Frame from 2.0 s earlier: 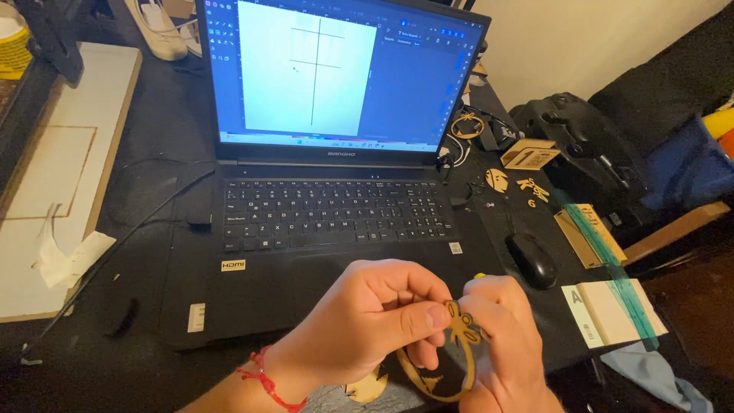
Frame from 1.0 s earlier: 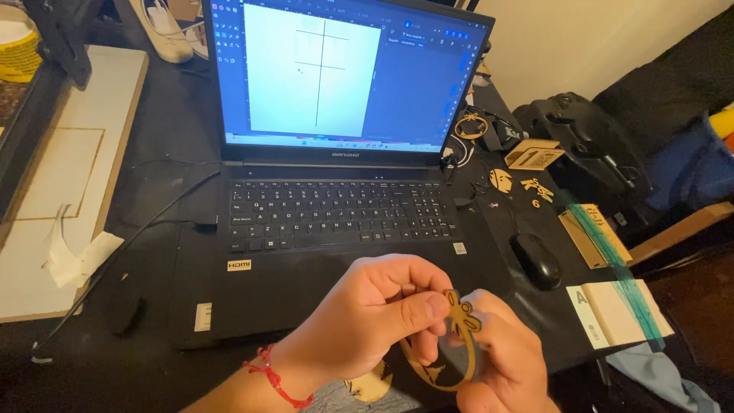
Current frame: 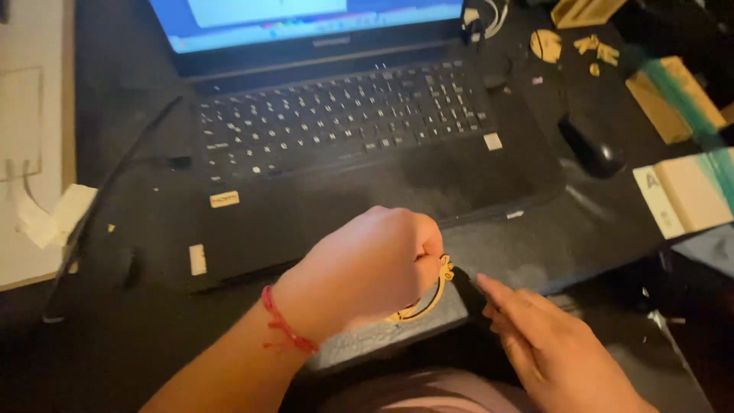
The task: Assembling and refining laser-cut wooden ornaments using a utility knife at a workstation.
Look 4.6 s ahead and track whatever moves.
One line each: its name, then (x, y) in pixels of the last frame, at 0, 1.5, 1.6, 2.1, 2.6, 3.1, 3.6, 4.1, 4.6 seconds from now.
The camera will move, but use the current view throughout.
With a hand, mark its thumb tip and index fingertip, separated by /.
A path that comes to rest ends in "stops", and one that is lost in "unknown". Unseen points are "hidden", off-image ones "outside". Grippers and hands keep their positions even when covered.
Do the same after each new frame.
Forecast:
wooden ring ornament with bow: (424, 291) (428, 297) (428, 296) (436, 283) (445, 270) (444, 266) stops
yellow utility knife: hidden (454, 289) (454, 288) (544, 284) (507, 292) (498, 291) stops
left hand: (418, 256)/(398, 269) (392, 278)/(402, 288) (391, 278)/(400, 288) (469, 291)/(472, 304) (398, 283)/(410, 308) (415, 285)/(408, 310) stops
right hand: (504, 327)/(480, 275) (477, 314)/(445, 284) (478, 315)/(445, 284) (537, 291)/(513, 258) (511, 302)/(470, 292) (507, 306)/(467, 292) (509, 309)/(468, 292) (513, 308)/(470, 290) (507, 305)/(464, 291)

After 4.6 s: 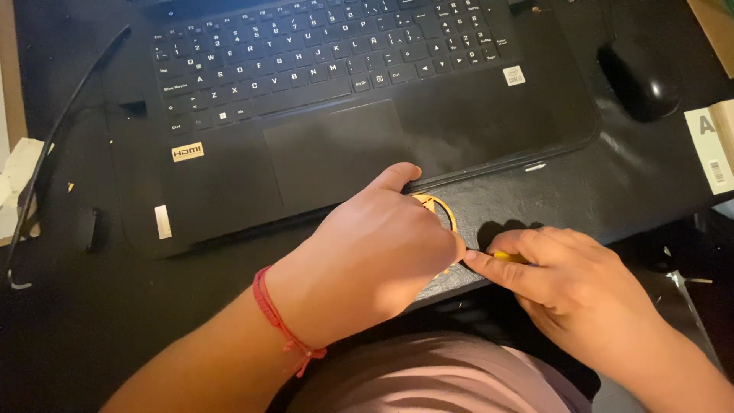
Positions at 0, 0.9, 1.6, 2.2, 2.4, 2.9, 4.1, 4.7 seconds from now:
wooden ring ornament with bow: (440, 226) (441, 227) (442, 225) (464, 240) (474, 245) (495, 256) (443, 267) (435, 271)
yellow utility knife: (502, 256) (501, 257) (536, 246) (550, 289) (538, 287) (541, 283) hidden (466, 245)
left hand: (409, 249)/(399, 281) (413, 249)/(405, 275) (404, 257)/(406, 284) (420, 261)/(430, 270) (455, 260)/(469, 273) (472, 245)/(481, 245) (417, 241)/(403, 239) (417, 237)/(397, 248)
right hand: (515, 271)/(466, 256) (516, 269)/(467, 255) (568, 269)/(537, 250) (514, 284)/(503, 231) (490, 273)/(486, 248) (507, 251)/(508, 241) (547, 253)/(509, 235) (497, 266)/(481, 244)

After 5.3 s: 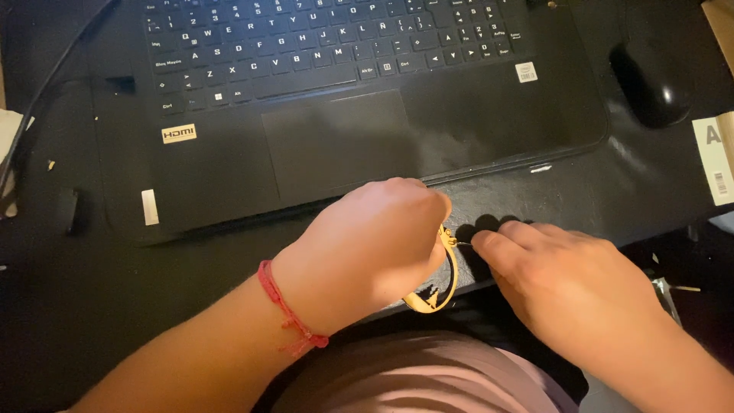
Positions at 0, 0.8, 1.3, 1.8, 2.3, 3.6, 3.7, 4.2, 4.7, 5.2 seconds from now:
wooden ring ornament with bow: (435, 273) (432, 271) (437, 271) (433, 270) (435, 274) hidden hidden (440, 240) (429, 220) (432, 222)
yellow utility knife: (466, 243) (467, 247) (468, 250) (467, 237) (468, 239) (512, 256) (509, 259) (615, 281) (633, 275) (635, 267)
left hand: (418, 235)/(405, 248) (414, 241)/(398, 236) (418, 237)/(401, 234) (417, 235)/(399, 236) (417, 241)/(406, 239) (449, 270)/(443, 295) (430, 274)/(430, 299) (415, 265)/(401, 295) (417, 265)/(423, 279) (424, 265)/(429, 266)
right hand: (499, 268)/(485, 245) (510, 265)/(493, 242) (496, 265)/(490, 257) (488, 256)/(477, 235) (494, 262)/(482, 242) (532, 269)/(510, 248) (528, 269)/(504, 253) (485, 291)/(469, 278) (491, 264)/(480, 252) (493, 265)/(475, 250)

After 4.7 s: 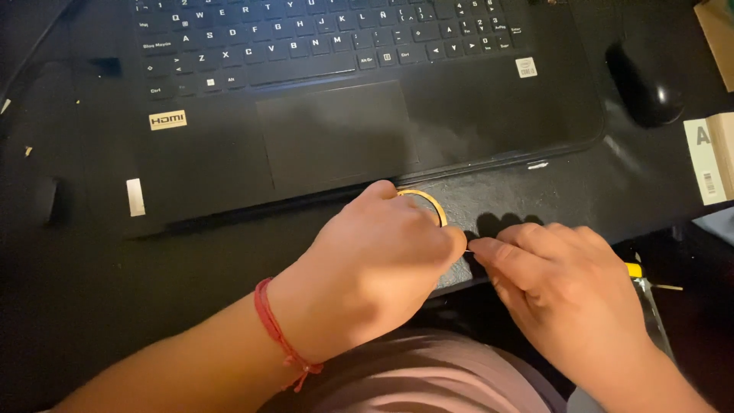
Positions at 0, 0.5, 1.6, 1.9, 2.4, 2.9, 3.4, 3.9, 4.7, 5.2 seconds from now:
wooden ring ornament with bow: (427, 212) (430, 214) (424, 213) (423, 213) (424, 212) (423, 211) (425, 211) (455, 236) (267, 270) (414, 232)
yellow utility knife: (630, 270) (632, 261) (636, 260) (639, 259) (618, 256) (690, 235) (639, 259) (554, 231) (539, 249) (531, 260)
left hand: (414, 258)/(420, 272) (421, 258)/(427, 259) (408, 256)/(416, 258) (405, 256)/(414, 258) (412, 257)/(417, 256) (411, 259)/(420, 256) (410, 259)/(421, 252) (421, 261)/(431, 249) (283, 314)/(266, 321) (404, 256)/(430, 263)
right hand: (488, 258)/(477, 245) (490, 259)/(472, 244) (494, 256)/(473, 243) (502, 254)/(471, 239) (492, 255)/(469, 246) (513, 251)/(490, 237) (494, 261)/(469, 253) (556, 241)/(544, 229) (460, 256)/(456, 246) (502, 261)/(502, 260)

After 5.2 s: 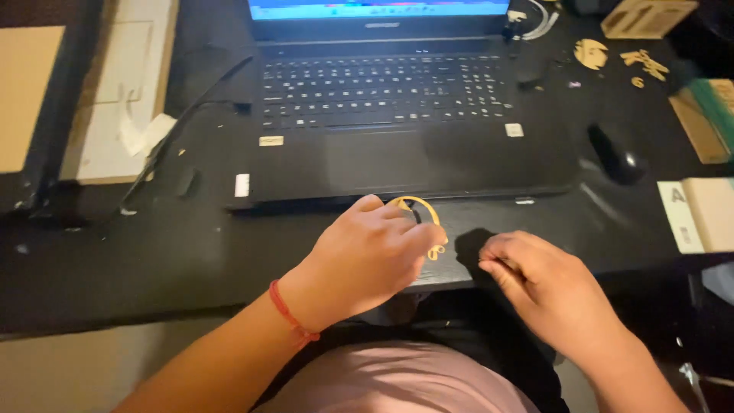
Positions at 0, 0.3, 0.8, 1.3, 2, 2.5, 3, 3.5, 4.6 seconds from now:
wooden ring ornament with bow: (417, 225) (432, 225) (438, 233) (415, 225) (415, 225) (415, 225) (415, 225) (417, 237) (463, 240)
yellow utility knife: (508, 267) (507, 270) (503, 263) (529, 256) (699, 113) (644, 91) hidden hidden hidden
notched wooden disc cutout: (379, 246) (379, 246) (379, 246) (379, 246) (379, 246) (379, 246) (379, 246) (380, 252) (477, 309)
left hand: (410, 244)/(427, 248) (435, 243)/(432, 244) (442, 230)/(425, 244) (477, 237)/(478, 252) unknown
right hand: (486, 266)/(488, 267) (490, 266)/(490, 271) (488, 264)/(488, 266) (490, 242)/(486, 242) (658, 57)/(659, 69) (598, 48)/(601, 56) (568, 222)/(558, 205) (441, 273)/(434, 262) (488, 334)/(490, 336)

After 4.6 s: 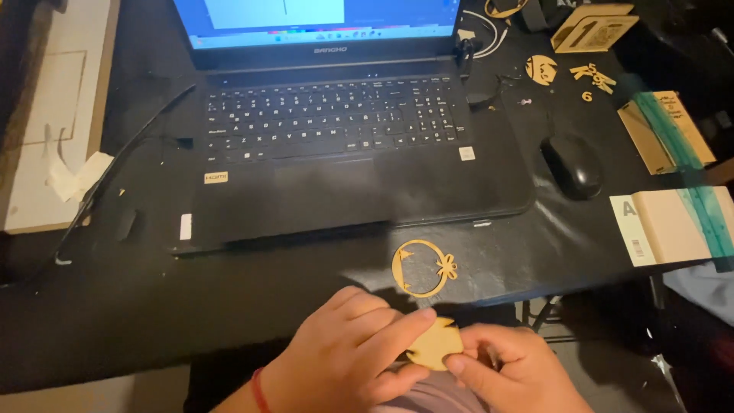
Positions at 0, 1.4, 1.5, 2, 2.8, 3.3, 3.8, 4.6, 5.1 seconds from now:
wooden ring ornament with bow: (422, 268) (422, 268) (422, 268) (422, 268) (435, 241) (395, 273) (382, 279) (384, 302) (387, 301)
yellow utility knife: hidden hidden hidden (602, 289) (492, 312) (460, 313) (449, 336) hidden hidden
notched wooden disc cutout: (435, 343) (542, 62) stops
right hand: (449, 363)/(452, 365) (575, 63)/(587, 68) (555, 69)/(570, 67) (615, 176)/(588, 197) (463, 273)/(454, 283) (420, 300)/(427, 313) (455, 300)/(437, 305) (401, 337)/(406, 316) (404, 333)/(407, 319)

